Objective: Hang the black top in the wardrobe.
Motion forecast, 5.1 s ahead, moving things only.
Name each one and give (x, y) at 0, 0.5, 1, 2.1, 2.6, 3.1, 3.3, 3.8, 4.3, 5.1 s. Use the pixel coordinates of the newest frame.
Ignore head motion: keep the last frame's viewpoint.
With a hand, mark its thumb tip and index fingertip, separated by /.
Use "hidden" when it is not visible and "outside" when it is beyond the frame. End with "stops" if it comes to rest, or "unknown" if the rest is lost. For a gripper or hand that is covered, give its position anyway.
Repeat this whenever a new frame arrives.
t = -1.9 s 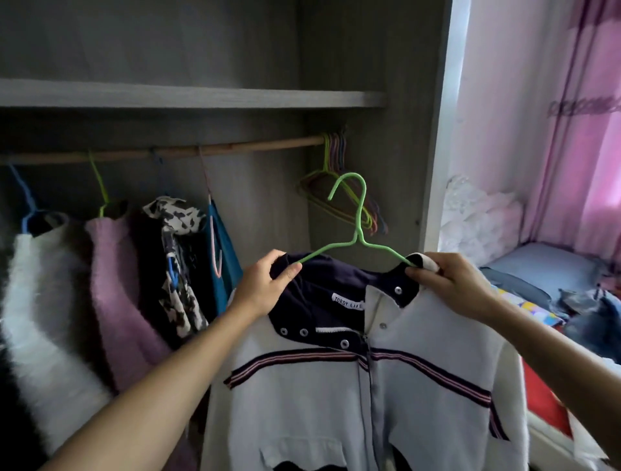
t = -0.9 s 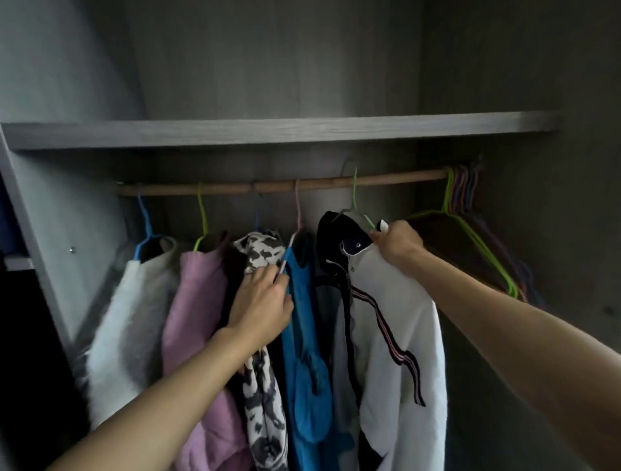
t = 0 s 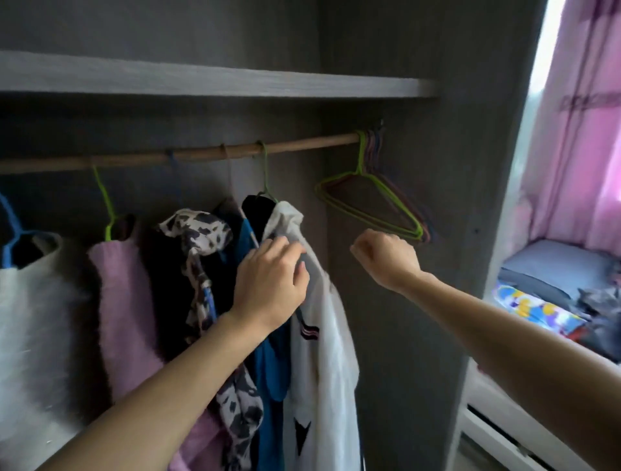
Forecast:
left hand: (298, 264)/(299, 257) outside outside outside outside outside outside outside outside outside
right hand: (354, 244)/(357, 245) outside outside outside outside outside outside outside outside outside

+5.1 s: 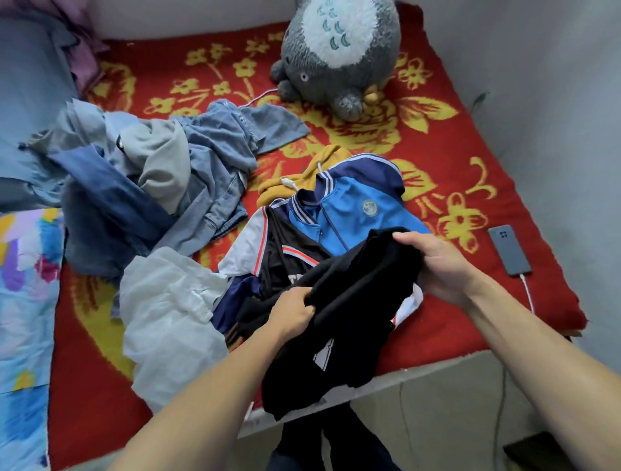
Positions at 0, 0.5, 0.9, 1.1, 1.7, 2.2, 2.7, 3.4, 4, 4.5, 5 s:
black long-sleeved top: (344, 301) (376, 262) (405, 206) (388, 190) hidden hidden hidden hidden hidden hidden hidden
left hand: (309, 309)/(313, 310) (257, 157)/(253, 181) (359, 187)/(356, 178) (225, 109)/(253, 102) unknown
right hand: (391, 239)/(374, 244) (430, 138)/(410, 160) outside outside unknown

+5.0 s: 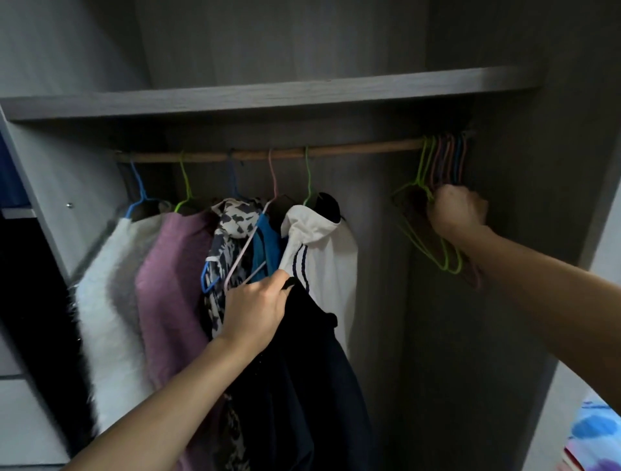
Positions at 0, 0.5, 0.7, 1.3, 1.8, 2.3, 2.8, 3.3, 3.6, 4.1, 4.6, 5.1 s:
black long-sleeved top: (296, 388) (261, 391) (241, 399) (183, 460) (191, 452) (187, 443) (162, 448) (216, 445) (229, 440) (281, 447) (292, 448) (284, 413)
lime green hanger: (419, 209) (390, 217) (397, 246) (378, 211) (277, 267) (255, 282) (240, 303) (271, 338) (291, 328) (355, 340) (352, 334) (406, 308)
left hand: (288, 283)/(283, 287) (256, 285)/(255, 289) (239, 289)/(238, 296) (211, 314)/(215, 319) (199, 296)/(204, 307) (177, 272)/(171, 301) (160, 263)/(163, 288) (158, 278)/(175, 301) (179, 270)/(190, 306) (213, 360)/(217, 353) (234, 353)/(235, 326) (178, 285)/(175, 313)
right hand: (433, 201)/(441, 206) (401, 212)/(406, 212) (405, 264)/(406, 259) (411, 229)/(379, 265) (300, 281)/(303, 328) (266, 318)/(259, 352) (246, 360)/(229, 367) (290, 374)/(279, 388) (313, 343)/(300, 349) (333, 324)/(332, 336) (333, 306)/(336, 344) (350, 313)/(379, 341)

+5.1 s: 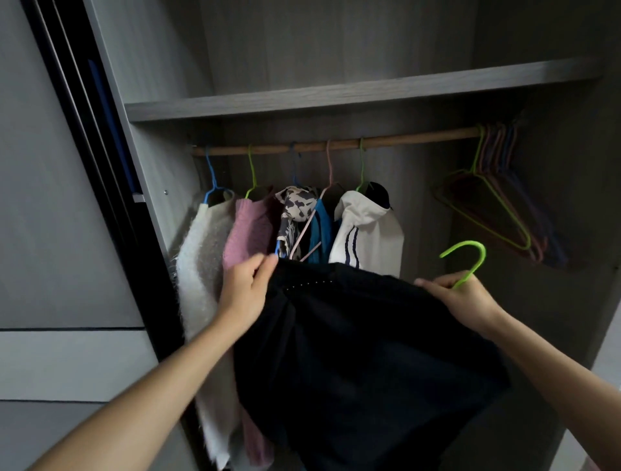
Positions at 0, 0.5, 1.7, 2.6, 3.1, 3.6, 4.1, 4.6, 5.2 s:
white coat with dark collar and stripes on a green hanger: (369, 238) (369, 238) (369, 238) (349, 298) (328, 296) (331, 277) (314, 274) (222, 282) (228, 308)
black long-sleeved top: (364, 359) (344, 382) (381, 372) (483, 427) (411, 329) (386, 275) (366, 270) (285, 275) (271, 279)
lime green hanger: (461, 282) (419, 291) (385, 258) (496, 277) (447, 199) (400, 162) (372, 168) (272, 178) (267, 176)
blue garment on a pink hanger: (319, 233) (319, 233) (319, 233) (319, 233) (319, 233) (306, 200) (305, 197) hidden hidden
black and white patterned garment on a blue hanger: (293, 223) (293, 223) (293, 223) (293, 223) (293, 223) (293, 223) (284, 226) (225, 204) (231, 207)
pink fuzzy sweater on a green hanger: (247, 243) (247, 243) (247, 243) (247, 243) (247, 243) (247, 243) (247, 243) (193, 235) (213, 275)
left hand: (273, 255)/(272, 277) (292, 250)/(285, 271) (307, 283)/(296, 278) (349, 265)/(354, 251) (310, 257)/(322, 242) (335, 229)/(325, 225) (311, 220)/(305, 229) (231, 226)/(222, 235) (246, 248)/(243, 245)
right hand: (414, 282)/(439, 307) (382, 285)/(400, 318) (455, 266)/(454, 260) (568, 329)/(576, 342) (453, 235)/(452, 239) (387, 185)/(394, 186) (363, 186)/(366, 194) (258, 199)/(265, 206) (292, 220)/(303, 214)

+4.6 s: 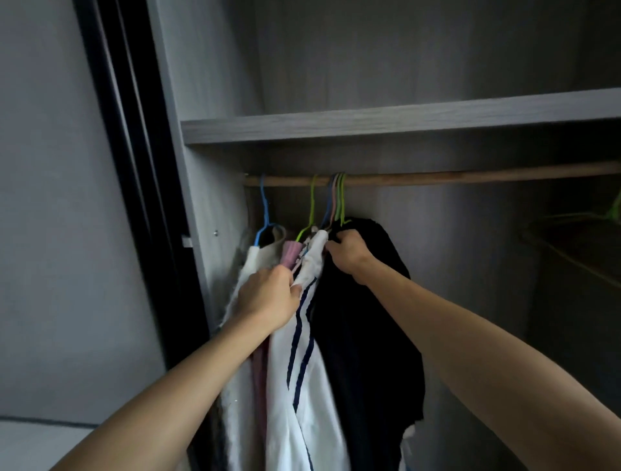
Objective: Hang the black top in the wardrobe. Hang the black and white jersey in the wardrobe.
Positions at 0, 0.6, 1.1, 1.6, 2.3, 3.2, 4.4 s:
white coat with dark collar and stripes on a green hanger: (296, 369) (321, 415) (315, 362) stops
black long-sleeved top: (369, 350) (366, 358) (391, 330) stops
left hand: (298, 279)/(287, 292) (328, 318)/(325, 313) outside unknown
right hand: (325, 241)/(330, 249) (379, 274)/(387, 265) outside unknown

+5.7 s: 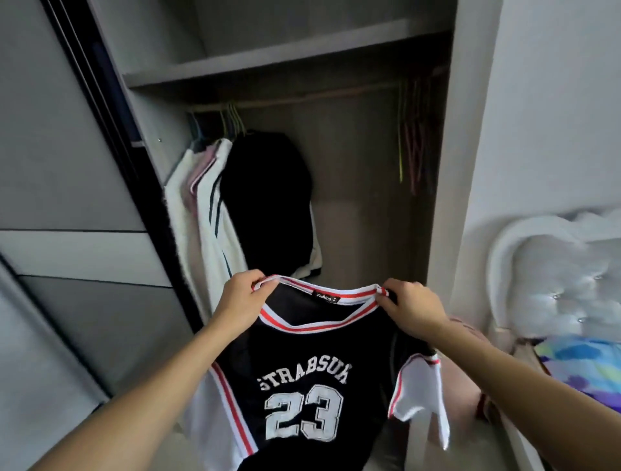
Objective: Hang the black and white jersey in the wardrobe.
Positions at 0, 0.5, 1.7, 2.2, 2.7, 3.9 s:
black and white number 23 jersey: (310, 388) (275, 281) (270, 252) (257, 265) (276, 259) (252, 264)
lime green hanger: (401, 141) (401, 141) (354, 205) (321, 176) (319, 155) (291, 227)
left hand: (275, 279)/(262, 297) (287, 213)/(284, 221) (281, 189)/(278, 197) (269, 199)/(259, 207) (274, 187)/(276, 194) (219, 186)/(211, 192)
right hand: (376, 290)/(381, 296) (366, 158)/(368, 150) (343, 175)/(340, 188) (340, 161)/(321, 168) (331, 162)/(320, 170) (294, 220)/(305, 234)

